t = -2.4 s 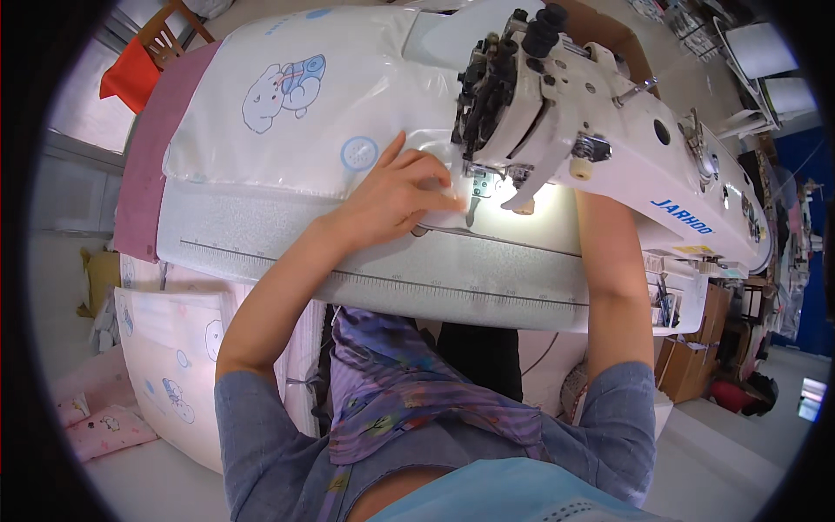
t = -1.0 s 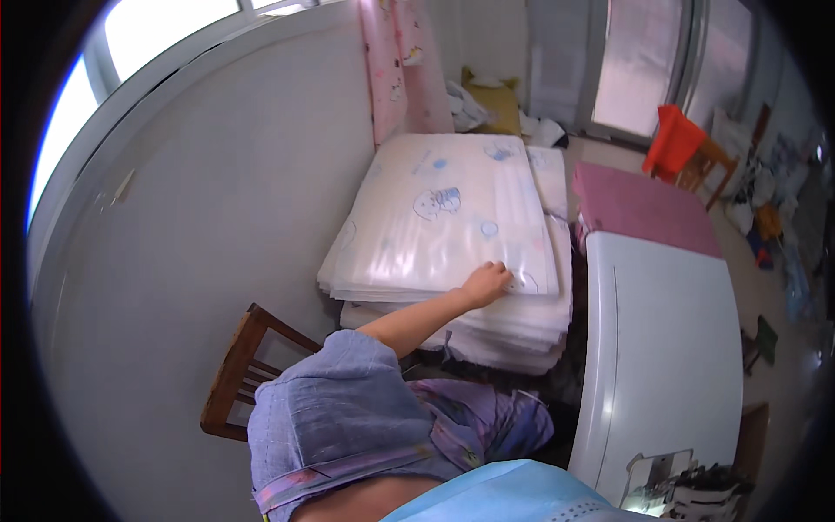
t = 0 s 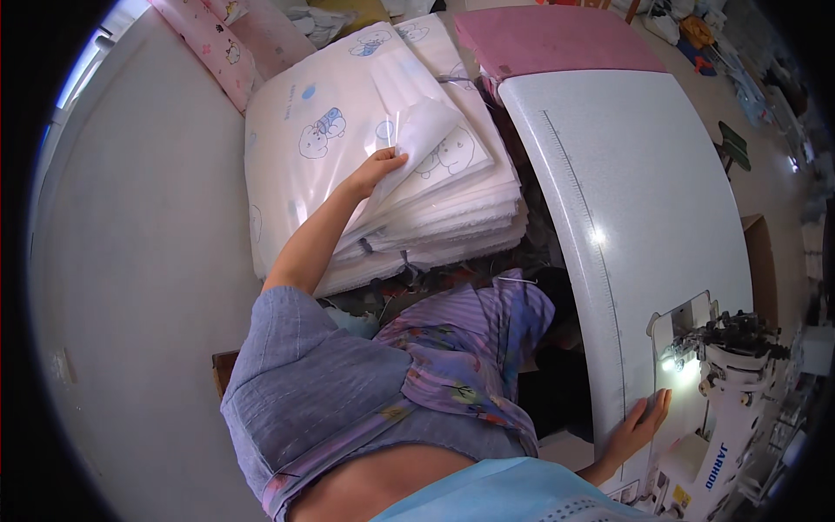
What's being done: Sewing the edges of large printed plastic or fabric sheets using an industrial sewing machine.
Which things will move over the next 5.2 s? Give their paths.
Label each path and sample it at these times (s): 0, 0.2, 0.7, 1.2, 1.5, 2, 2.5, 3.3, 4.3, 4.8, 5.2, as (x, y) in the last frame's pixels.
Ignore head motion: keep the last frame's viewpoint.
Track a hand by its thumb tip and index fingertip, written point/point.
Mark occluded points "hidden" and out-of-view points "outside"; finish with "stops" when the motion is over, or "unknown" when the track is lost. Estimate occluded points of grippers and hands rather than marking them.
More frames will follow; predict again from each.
white puppy-print plastic sheet: (333, 141) (337, 141) (343, 138) (368, 119) (559, 154) (626, 223) (626, 210) (619, 200) (632, 244) (635, 289) (634, 287)
left hand: (406, 155)/(413, 160) (437, 179)/(422, 166) (429, 162)/(421, 166) (439, 49)/(455, 57) (673, 160)/(664, 163) (678, 238)/(684, 218) (685, 226)/(682, 214) (677, 232)/(674, 220) (654, 300)/(671, 285) (654, 344)/(674, 330) (657, 342)/(668, 332)

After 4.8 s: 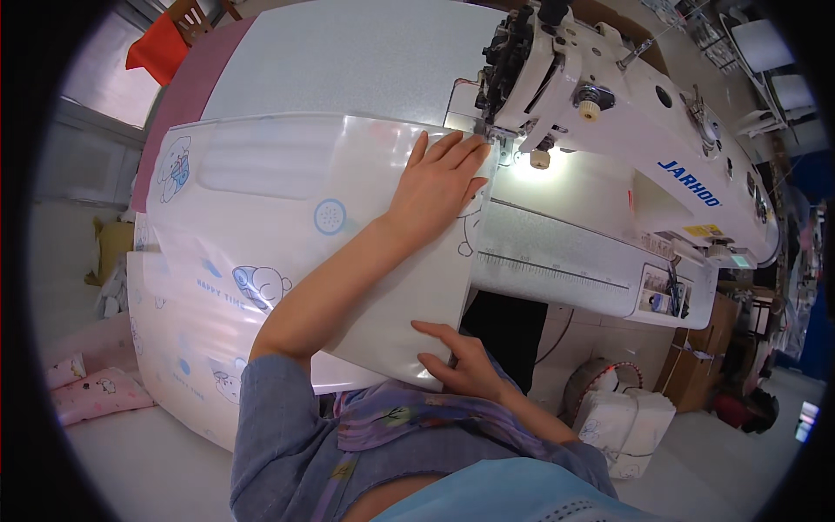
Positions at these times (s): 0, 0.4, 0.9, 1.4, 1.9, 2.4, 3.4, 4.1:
white puppy-print plastic sheet: (280, 271) (278, 267) (283, 235) (286, 192) (298, 196) (293, 201) (297, 199) (310, 145)
left hand: (482, 182)/(482, 148) (480, 178)/(477, 158) (468, 212)/(474, 176) (428, 187)/(435, 155) (265, 318)/(256, 299) (192, 292)/(201, 284) (183, 306)/(193, 295) (192, 245)/(195, 241)
right hand: (422, 362)/(415, 324) (412, 379)/(407, 336) (431, 337)/(437, 295) (433, 306)/(460, 254) (422, 332)/(420, 315) (424, 340)/(443, 298) (439, 346)/(454, 315) (448, 287)/(461, 241)

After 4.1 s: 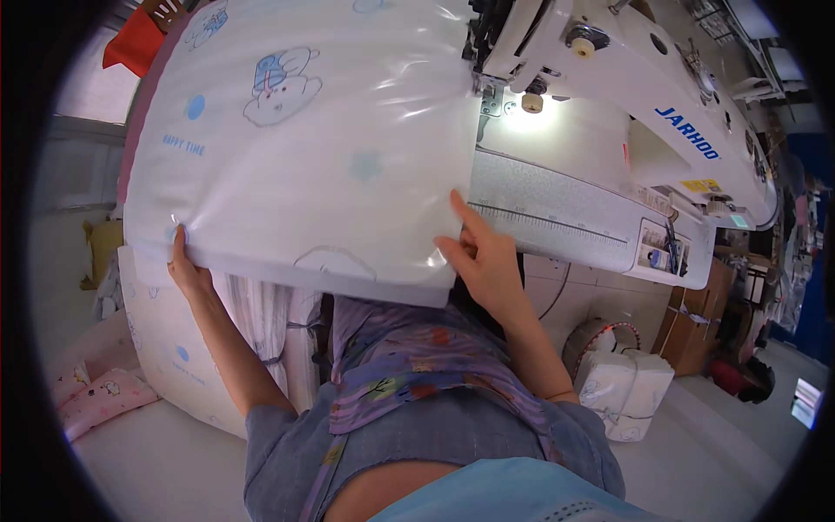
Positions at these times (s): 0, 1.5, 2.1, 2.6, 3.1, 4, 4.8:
white puppy-print plastic sheet: (294, 111) (269, 164) (267, 176) (296, 193) (301, 165) (302, 168) (313, 140)
left hand: (181, 228)/(183, 223) (292, 306)/(291, 299) (432, 156)/(446, 131) (460, 174)/(462, 134) (465, 172)/(467, 133) (196, 337)/(204, 312) (201, 282)/(209, 271)
right hand: (443, 243)/(454, 196) (380, 285)/(379, 263) (341, 266)/(341, 241) (414, 306)/(409, 286) (430, 274)/(423, 263) (428, 323)/(422, 312) (436, 309)/(476, 250)

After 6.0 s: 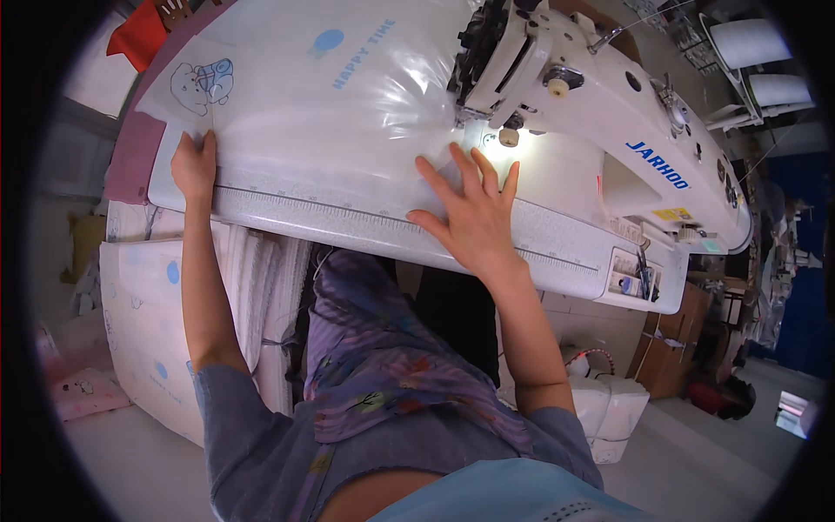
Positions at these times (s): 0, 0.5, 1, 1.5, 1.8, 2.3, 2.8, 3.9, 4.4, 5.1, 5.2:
white puppy-print plastic sheet: (320, 59) (285, 89) (274, 130) (270, 178) (273, 166) (271, 145) (274, 159) (309, 74) (318, 47) (271, 68) (257, 103)
left hand: (209, 133)/(196, 148) (249, 259)/(239, 268) (398, 306)/(403, 294) (437, 200)/(446, 160) (449, 203)/(451, 160) (430, 212)/(442, 176) (384, 332)/(406, 305) (392, 237)/(422, 221) (406, 157)/(436, 148) (239, 161)/(282, 117) (247, 221)/(287, 179)
right hand: (416, 213)/(425, 165) (444, 181)/(456, 145) (333, 275)/(330, 259) (372, 313)/(372, 289) (393, 324)/(388, 305) (405, 290)/(401, 269) (406, 319)/(393, 310) (447, 198)/(461, 154) (453, 192)/(460, 155) (409, 264)/(406, 241) (367, 307)/(357, 277)

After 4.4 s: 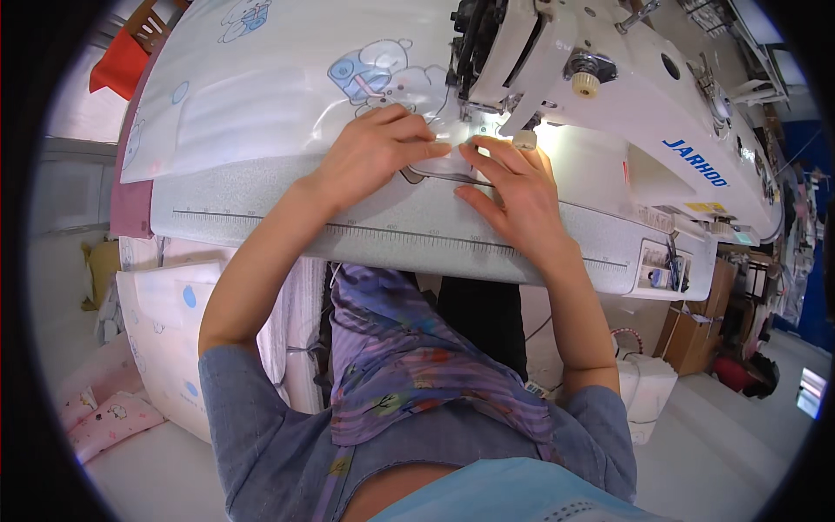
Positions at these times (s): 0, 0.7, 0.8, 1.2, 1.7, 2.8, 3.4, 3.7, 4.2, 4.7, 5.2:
white puppy-print plastic sheet: (294, 52) (251, 82) (240, 122) (271, 259) (289, 262) (290, 194) (385, 262) (447, 286) (453, 264) (431, 232) (400, 228)
left hand: (410, 159)/(442, 146) (235, 183)/(270, 132) (252, 245)/(286, 197) (448, 152)/(458, 126) (454, 182)/(459, 140) (420, 124)/(447, 123) (412, 146)/(440, 127) (460, 203)/(451, 152) (465, 186)/(441, 130) (476, 147)/(458, 88) (266, 322)/(241, 310)
right hand: (465, 193)/(470, 152) (424, 278)/(418, 253) (384, 325)/(372, 294) (383, 316)/(375, 296) (404, 332)/(399, 313) (418, 315)/(420, 279) (585, 261)/(585, 231) (545, 198)/(529, 172) (512, 214)/(485, 187) (516, 192)/(494, 165) (497, 185)/(483, 141)

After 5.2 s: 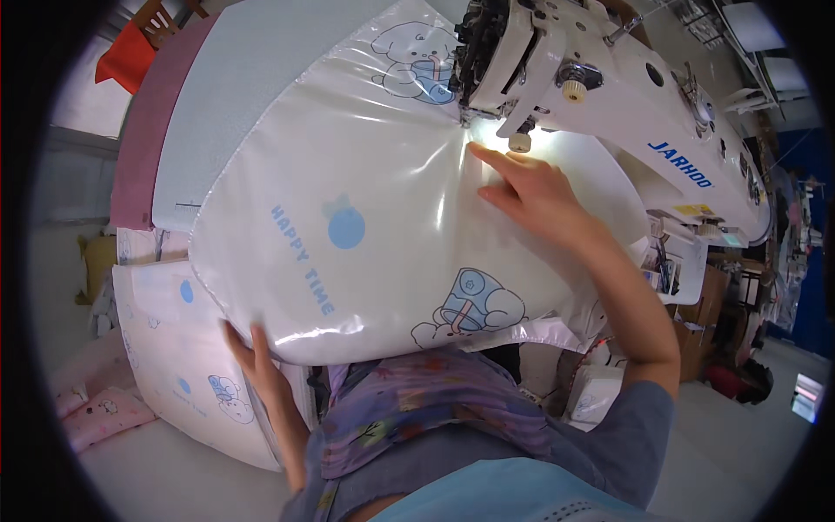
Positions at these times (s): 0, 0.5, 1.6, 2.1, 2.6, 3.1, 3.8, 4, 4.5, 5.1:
white puppy-print plastic sheet: (398, 228) (355, 188) (358, 151) (358, 97) (367, 92) (413, 50) (400, 26) (344, 50) (277, 104) (294, 62)
left hand: (264, 319)/(239, 307) (179, 167)/(177, 165) (247, 293)/(252, 280) (206, 184)/(207, 179) (446, 298)/(470, 278) (327, 162)/(342, 161) (422, 120)/(444, 110) (423, 166)/(444, 140) (439, 223)/(443, 159) (408, 168)/(446, 173)
right hand: (492, 189)/(479, 147) (460, 214)/(465, 164) (517, 235)/(499, 222) (510, 174)/(497, 156) (512, 186)/(496, 155) (474, 211)/(467, 176) (492, 167)/(492, 135) (508, 151)/(504, 134) (484, 181)/(467, 162) (485, 178)/(468, 158)

